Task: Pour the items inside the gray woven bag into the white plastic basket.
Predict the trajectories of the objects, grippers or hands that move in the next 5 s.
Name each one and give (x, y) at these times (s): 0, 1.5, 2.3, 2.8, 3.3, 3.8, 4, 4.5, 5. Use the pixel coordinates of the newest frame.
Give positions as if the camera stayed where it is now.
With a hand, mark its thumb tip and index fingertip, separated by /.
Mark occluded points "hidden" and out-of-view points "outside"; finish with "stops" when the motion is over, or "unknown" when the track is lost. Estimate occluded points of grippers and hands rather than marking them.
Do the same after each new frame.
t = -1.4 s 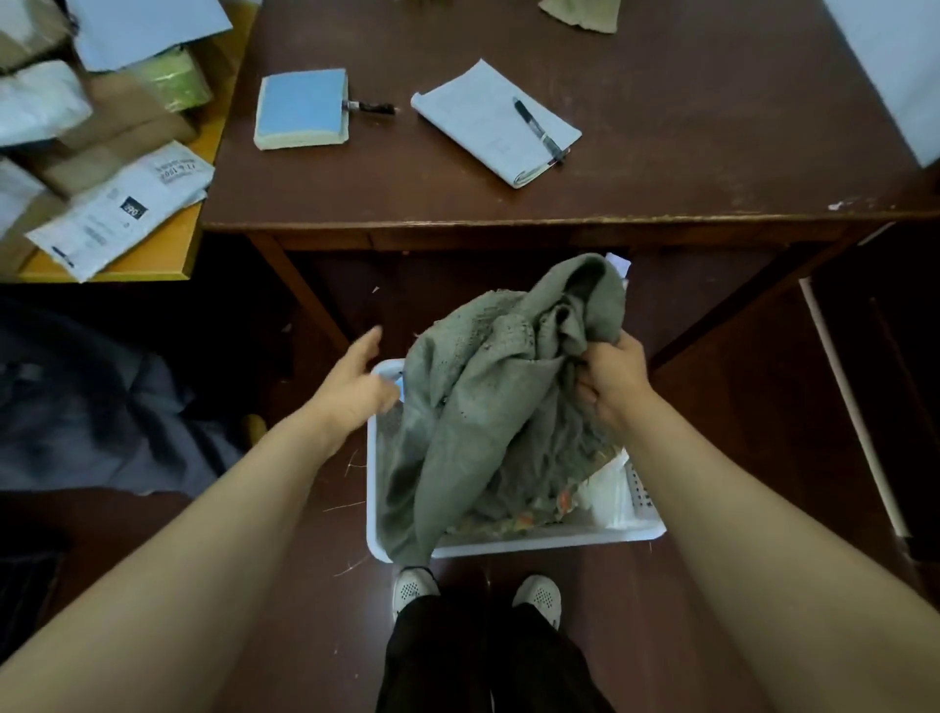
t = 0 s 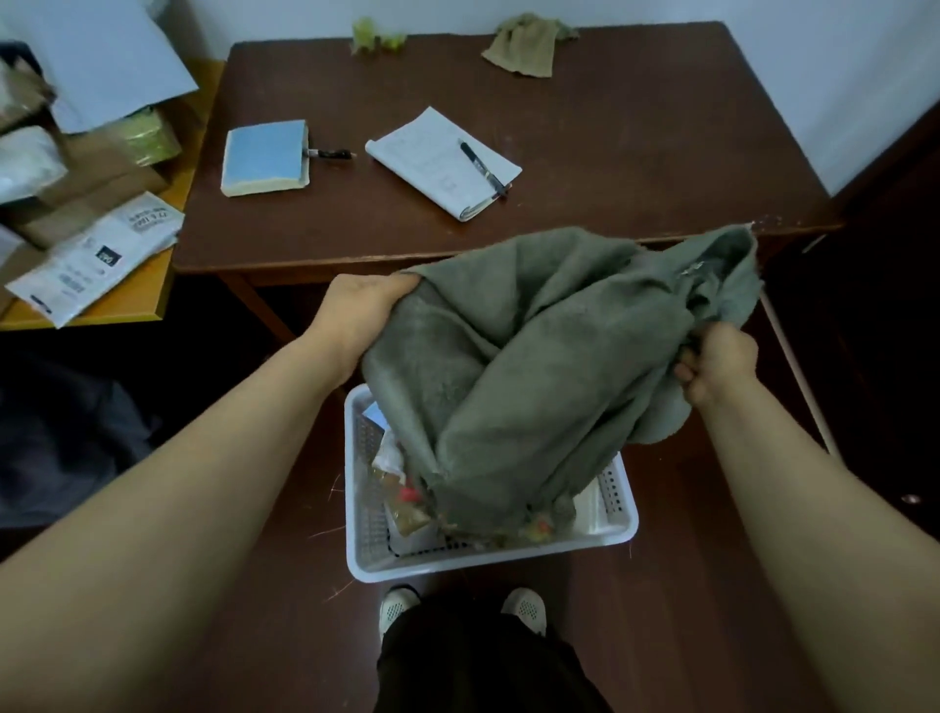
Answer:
gray woven bag: (543, 375) (534, 430) (590, 428) (536, 411) (556, 357) (499, 364) (496, 366) (439, 403) (424, 473)
silver utility knife: hidden (619, 396) (684, 348) (731, 314) (802, 241) (691, 283) (656, 296) (585, 323) (507, 405)
left hand: (416, 267)/(421, 290) (530, 437)/(544, 431) (545, 457)/(551, 440) (465, 323)/(448, 318) (475, 207)/(442, 196) (540, 216)/(526, 210) (507, 255)/(511, 207) (390, 421)/(379, 419) (348, 496)/(280, 473)
right hand: (692, 339)/(701, 333) (583, 372)/(580, 410) unknown

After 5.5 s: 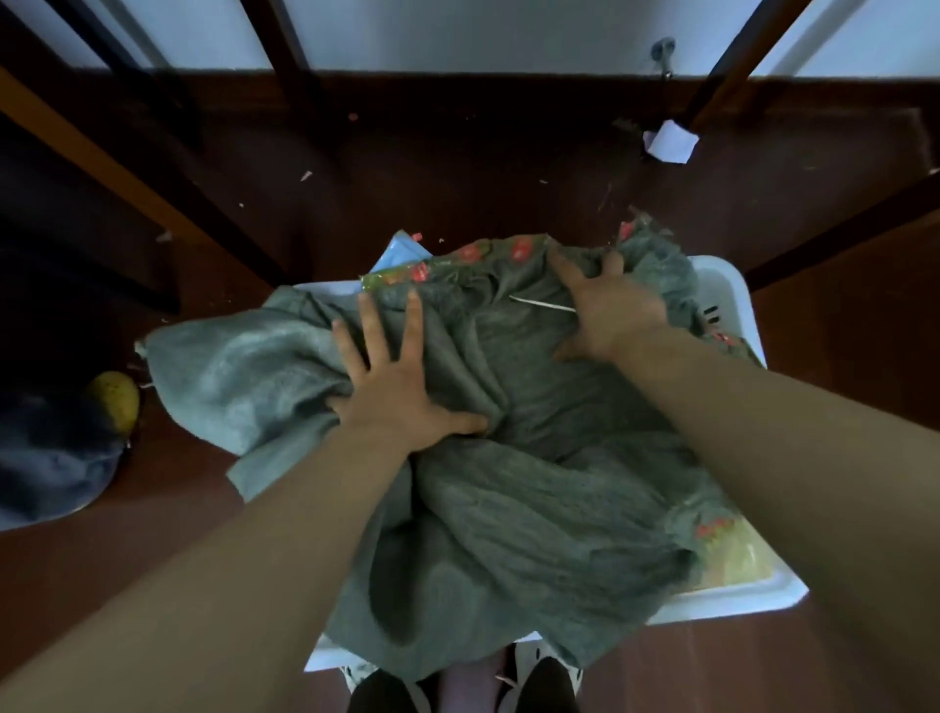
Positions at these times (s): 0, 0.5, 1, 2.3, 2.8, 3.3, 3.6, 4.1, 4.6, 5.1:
gray woven bag: (485, 448) (488, 493) (476, 489) (424, 476) (420, 482) outside hidden hidden hidden hidden
silver utility knife: (546, 306) (527, 366) (753, 491) (679, 623) (688, 566) hidden hidden hidden hidden hidden
small cardboard parcel with white label: hidden hidden (675, 626) (636, 590) (633, 546) hidden hidden hidden hidden hidden
left hand: (494, 421)/(414, 287) (525, 503)/(490, 425) (502, 430)/(456, 416) (457, 637)/(402, 454) (396, 611)/(314, 445) outside/(291, 494) unknown
right hand: (557, 355)/(554, 247) (534, 398)/(531, 364) (687, 464)/(776, 431) (613, 589)/(629, 607) (642, 570)/(638, 567) unknown

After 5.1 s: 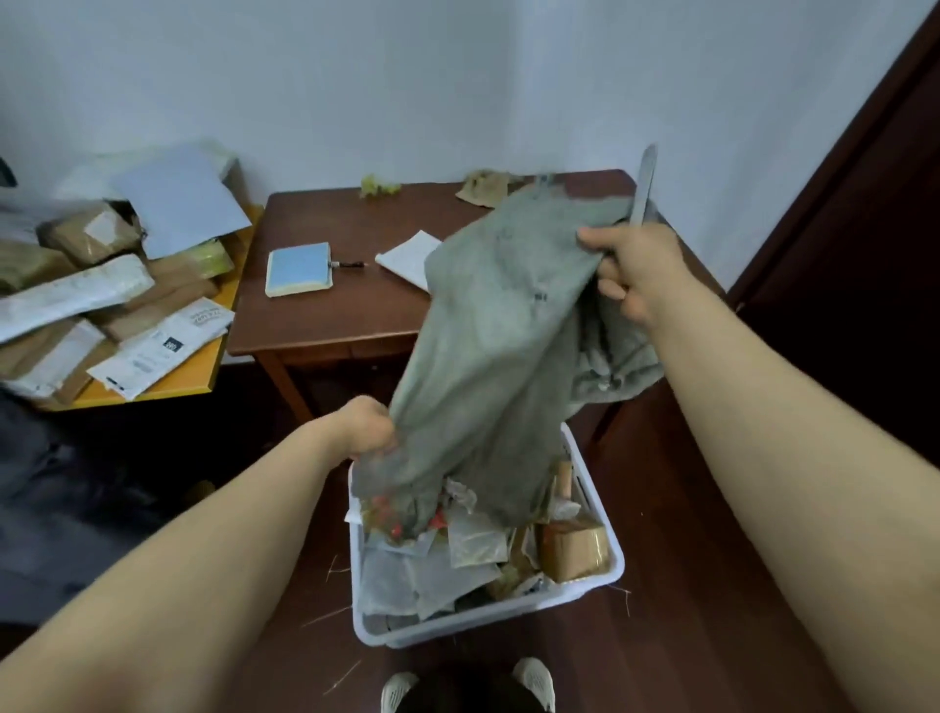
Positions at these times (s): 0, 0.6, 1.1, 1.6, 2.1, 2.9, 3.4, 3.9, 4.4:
gray woven bag: (499, 345) (492, 427) (473, 401) (484, 376) (500, 367) (489, 387) (506, 406) (540, 385) (539, 406)
silver utility knife: (643, 187) (633, 321) (657, 211) (662, 186) (625, 195) (568, 292) (596, 253) (627, 274) (584, 326)
left hand: (387, 438)/(399, 442) (457, 270)/(474, 275) (377, 304)/(363, 292) (358, 270)/(357, 269) (400, 284)/(410, 271) (490, 254)/(471, 262) (496, 318)/(476, 313) (452, 283)/(444, 335) (483, 339)/(523, 392)
right hand: (581, 231)/(614, 233) (577, 366)/(596, 314) (628, 247)/(617, 234) (635, 231)/(620, 216) (595, 242)/(602, 245) (516, 324)/(544, 275) (529, 285)/(557, 232) (573, 288)/(588, 280) (555, 355)/(554, 360)

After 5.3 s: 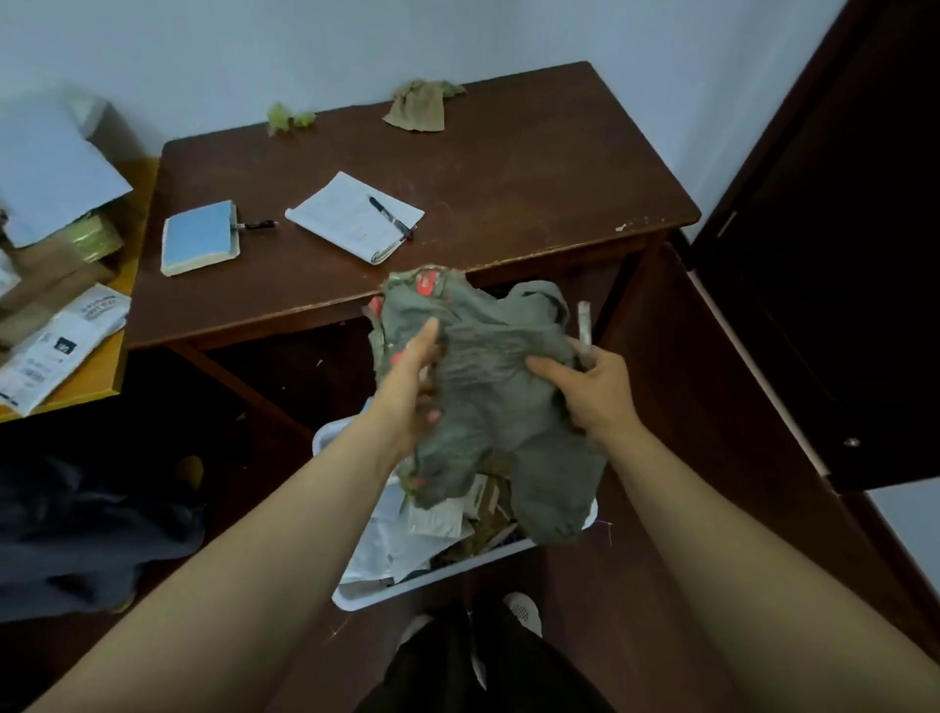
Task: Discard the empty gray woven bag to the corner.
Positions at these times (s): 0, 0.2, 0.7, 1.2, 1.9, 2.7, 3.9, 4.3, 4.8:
gray woven bag: (485, 397) (498, 399) (560, 477) outside hidden hidden outside outside outside
silver utility knife: (585, 332) (624, 342) (731, 525) outside hidden hidden outside outside hidden
left hand: (441, 322)/(452, 349) (485, 376)/(435, 327) (585, 482)/(567, 431) outside unknown
right hand: (528, 362)/(534, 341) (551, 364)/(566, 378) (668, 487)/(663, 498) outside unknown

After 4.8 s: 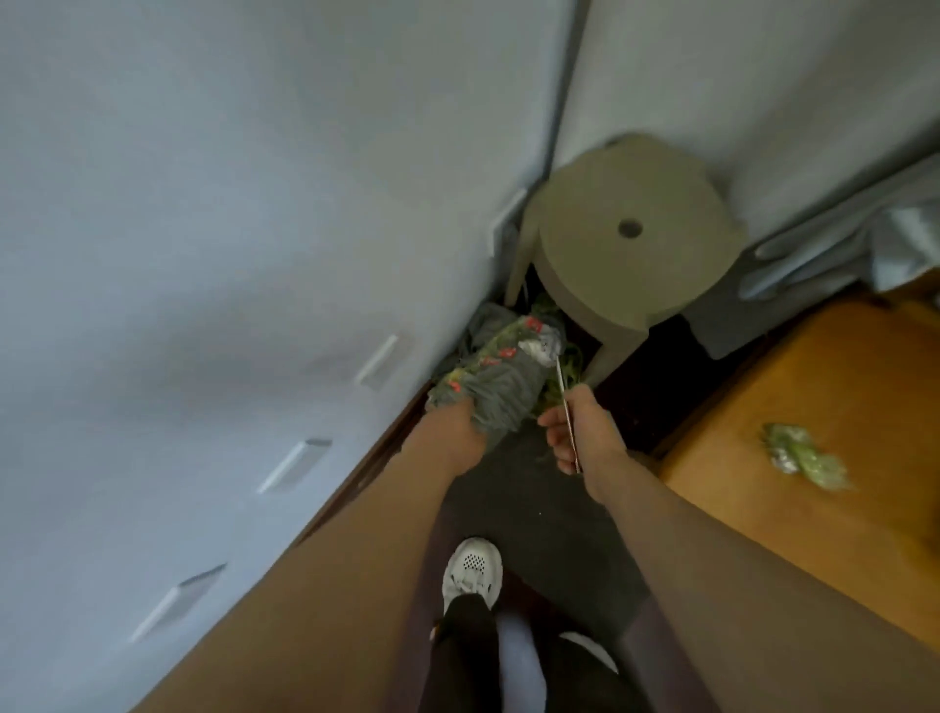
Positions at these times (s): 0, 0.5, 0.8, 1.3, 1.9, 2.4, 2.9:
silver utility knife: (567, 412) outside hidden hidden hidden hidden hidden
left hand: (485, 423)/(474, 395) outside unknown
right hand: (561, 395)/(543, 428) outside unknown

